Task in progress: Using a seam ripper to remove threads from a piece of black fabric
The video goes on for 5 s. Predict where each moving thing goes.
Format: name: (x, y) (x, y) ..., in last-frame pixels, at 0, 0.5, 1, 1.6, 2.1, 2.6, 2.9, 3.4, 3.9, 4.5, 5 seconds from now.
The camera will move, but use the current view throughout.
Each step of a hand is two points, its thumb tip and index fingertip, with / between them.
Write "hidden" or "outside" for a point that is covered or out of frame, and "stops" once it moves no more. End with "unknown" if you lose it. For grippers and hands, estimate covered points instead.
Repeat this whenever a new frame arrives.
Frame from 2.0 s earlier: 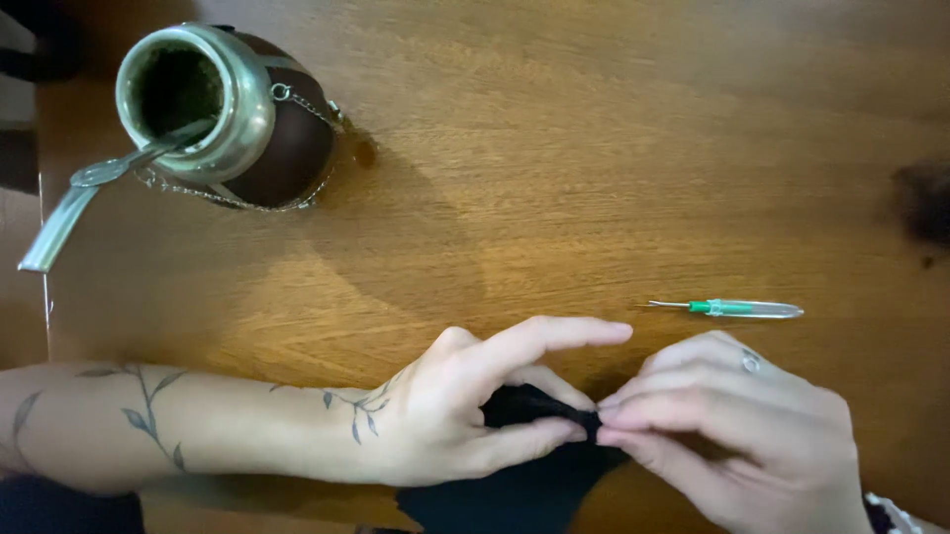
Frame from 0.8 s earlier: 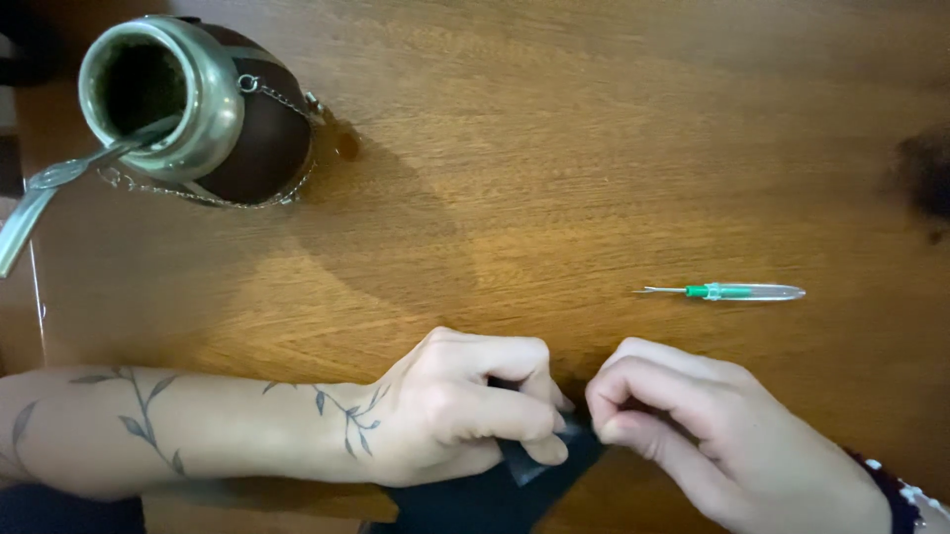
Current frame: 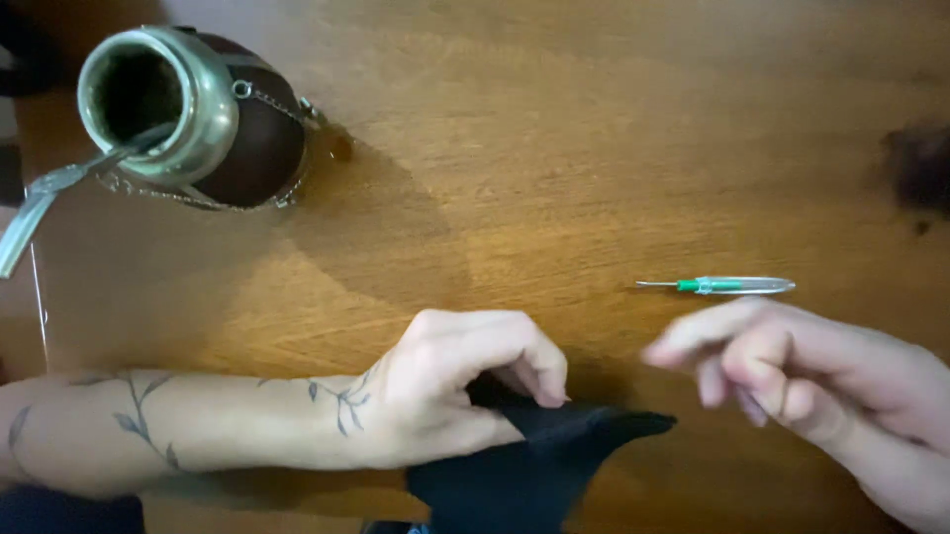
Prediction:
piece of black fabric: (520, 469) (519, 450) (528, 458) (512, 469) (510, 485) (518, 476) (518, 471) (517, 469) (514, 463) (515, 431) (508, 444)
left hand: (543, 421)/(554, 402) (557, 409)/(580, 399) (574, 415)/(576, 402) (562, 428)/(583, 413) (569, 453)/(592, 415) (563, 429)/(585, 412) (562, 419)/(586, 408) (562, 414)/(584, 400) (560, 398)/(568, 385) (550, 349)/(581, 361) (565, 403)/(596, 295)
right hand: (769, 391)/(729, 421) (734, 383)/(701, 400) (644, 390)/(692, 416) (615, 407)/(693, 439) outside/(949, 168) (942, 184)/outside (637, 344)/(646, 322) outside/(911, 199) (693, 390)/(707, 304) (615, 414)/(626, 396) (603, 377)/(614, 375)

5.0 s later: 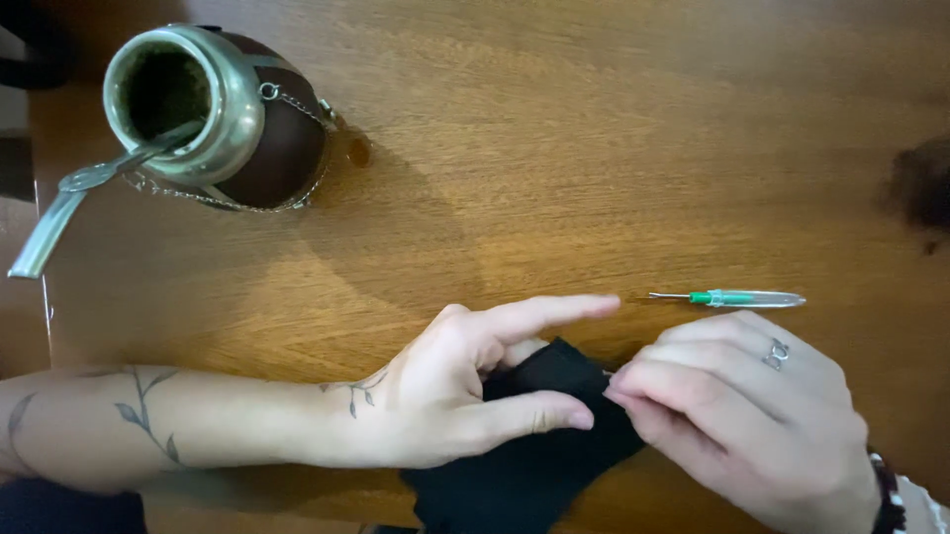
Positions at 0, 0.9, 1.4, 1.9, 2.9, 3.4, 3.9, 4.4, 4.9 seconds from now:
piece of black fabric: (522, 452) (527, 453) (538, 452) (548, 462) (549, 443) (640, 462) (598, 466) (573, 457) (574, 463)
left hand: (581, 412)/(613, 305) (587, 418)/(583, 407) (578, 407)/(580, 413) (582, 441)/(588, 418) (568, 398)/(558, 417) (572, 525)/(614, 458) (582, 431)/(579, 405) (574, 424)/(602, 328) (579, 432)/(615, 311)
right hand: (619, 387)/(629, 385) (634, 377)/(618, 371) (655, 361)/(663, 363) (830, 280)/(822, 287) (672, 425)/(662, 425) (708, 464)/(666, 424) (690, 420)/(674, 393) (612, 403)/(623, 403) (617, 410)/(630, 401)

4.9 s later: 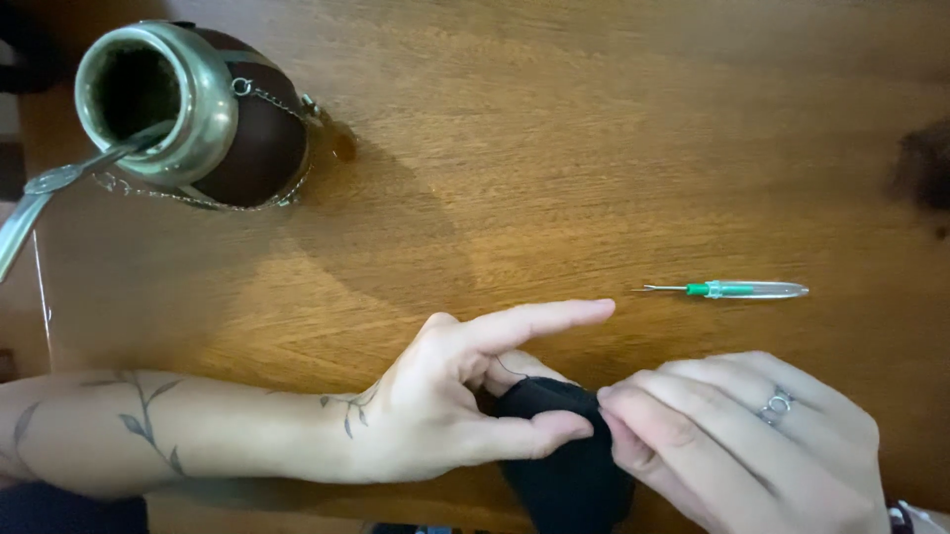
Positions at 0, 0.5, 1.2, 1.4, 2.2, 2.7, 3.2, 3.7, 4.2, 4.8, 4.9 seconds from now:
green seam ripper with clear handle: (724, 289) (724, 289) (724, 289) (724, 289) (724, 289) (724, 289) (724, 289) (727, 388) (715, 369) (663, 380) (658, 377)
left hand: (572, 435)/(609, 310) (574, 434)/(610, 314) (575, 431)/(606, 315) (577, 433)/(608, 316) (576, 439)/(610, 328) (574, 437)/(608, 328) (573, 432)/(597, 328) (574, 424)/(587, 384) (571, 433)/(600, 379) (569, 434)/(592, 378) (570, 433)/(587, 376)
right hand: (610, 412)/(625, 402) (626, 420)/(629, 412) (625, 401)/(637, 409) (648, 444)/(655, 448) (625, 414)/(622, 413) (622, 409)/(610, 434) (703, 316)/(718, 269) (733, 385)/(683, 398) (707, 391)/(653, 402) (665, 390)/(621, 393) (669, 375)/(621, 394)

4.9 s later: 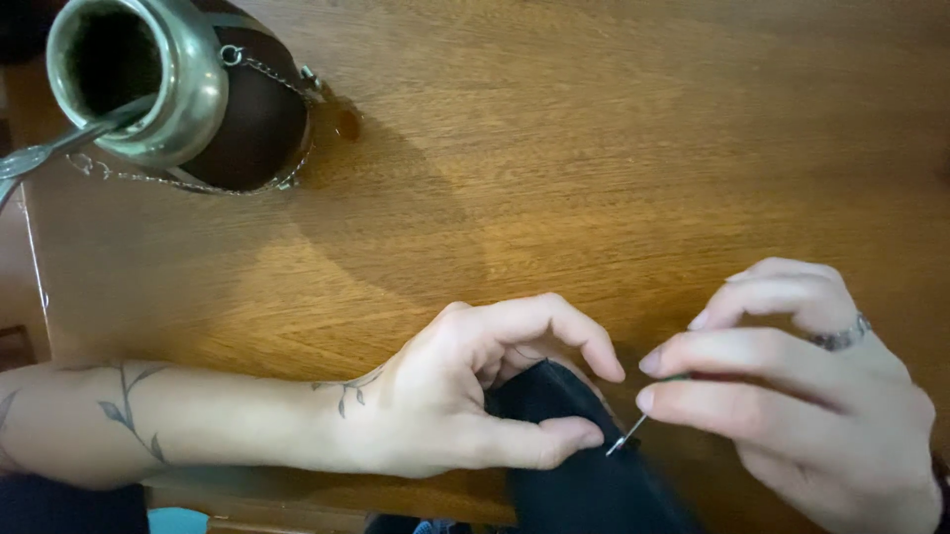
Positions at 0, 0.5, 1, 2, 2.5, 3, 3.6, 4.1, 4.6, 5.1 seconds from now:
piece of black fabric: (585, 469) (586, 462) (595, 458) (585, 461) (587, 460) (580, 467) (593, 460) (543, 431) (571, 419) (561, 442)
green seam ripper with clear handle: (686, 377) (671, 372) (757, 368) (693, 351) (707, 354) (670, 354) (715, 374) (657, 404) (764, 353) (769, 355)
left hand: (590, 436)/(609, 375) (589, 423)/(570, 381) (590, 431)/(606, 379) (589, 429)/(619, 360) (589, 430)/(621, 355) (588, 438)/(616, 363) (588, 425)/(605, 360) (567, 399)/(639, 340) (590, 377)/(632, 363) (591, 406)/(633, 387)
right hand: (700, 376)/(644, 394) (670, 380)/(656, 391) (713, 366)/(664, 394) (701, 347)/(643, 388) (680, 356)/(631, 393) (674, 367)/(631, 414) (699, 412)/(686, 409) (639, 458)/(622, 448) (759, 365)/(699, 363) (725, 358)/(668, 384)

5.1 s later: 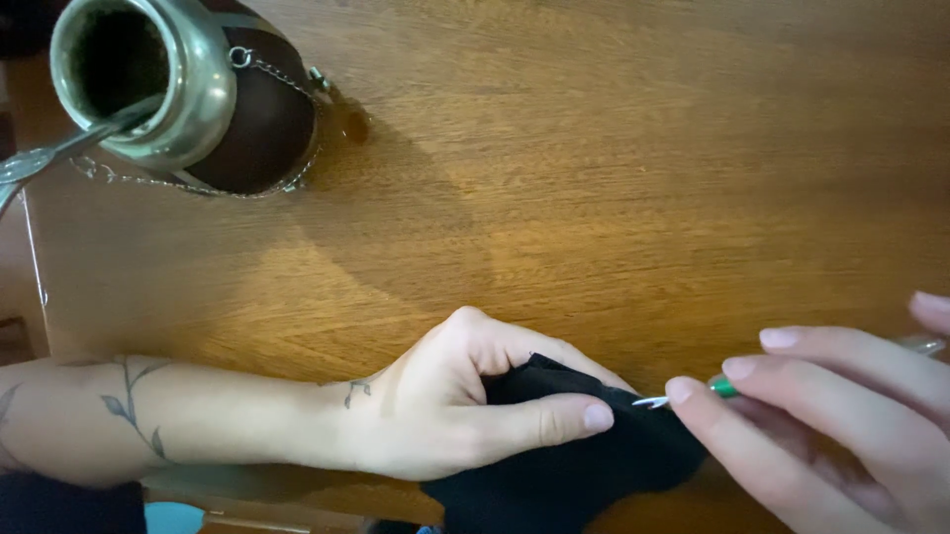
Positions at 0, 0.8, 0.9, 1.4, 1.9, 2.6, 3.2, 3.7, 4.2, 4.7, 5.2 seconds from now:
green seam ripper with clear handle: (779, 375) (767, 348) (777, 358) (763, 362) (772, 357) (745, 372) (763, 368) (777, 369) (776, 385) (791, 338) (809, 272)
right hand: (731, 374)/(673, 398) (759, 355)/(692, 396) (753, 339)/(681, 392) (739, 353)/(658, 401) (754, 335)/(675, 399) (749, 374)/(677, 426) (737, 368)/(667, 415) (743, 364)/(668, 394) (711, 391)/(650, 395) (774, 348)/(702, 376) (644, 443)/(654, 396)

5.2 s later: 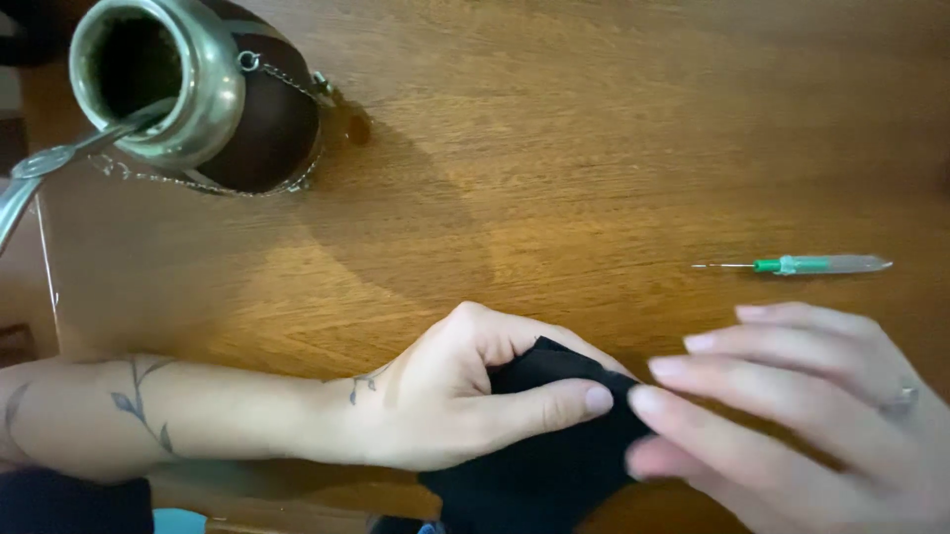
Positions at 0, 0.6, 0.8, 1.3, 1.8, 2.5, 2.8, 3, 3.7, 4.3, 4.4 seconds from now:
piece of black fabric: (543, 445) (562, 439) (559, 440) (566, 449) (575, 451) (583, 451) (587, 449) (574, 445) (580, 439) (567, 453) (567, 456)
left hand: (595, 402)/(635, 388) (591, 401)/(638, 387) (591, 401)/(640, 387) (585, 417)/(631, 414) (591, 420)/(645, 412) (585, 413)/(634, 407) (586, 404)/(644, 396) (585, 406)/(638, 400) (579, 396)/(636, 399) (586, 411)/(643, 406) (585, 414)/(642, 412)
right hand: (638, 431)/(646, 384) (708, 392)/(708, 372) (678, 412)/(651, 385) (665, 411)/(669, 410) (696, 445)/(652, 403) (826, 414)/(791, 446) (705, 396)/(664, 405) (734, 481)/(651, 396) (788, 404)/(747, 443) (664, 402)/(645, 401) (664, 403)/(645, 400)

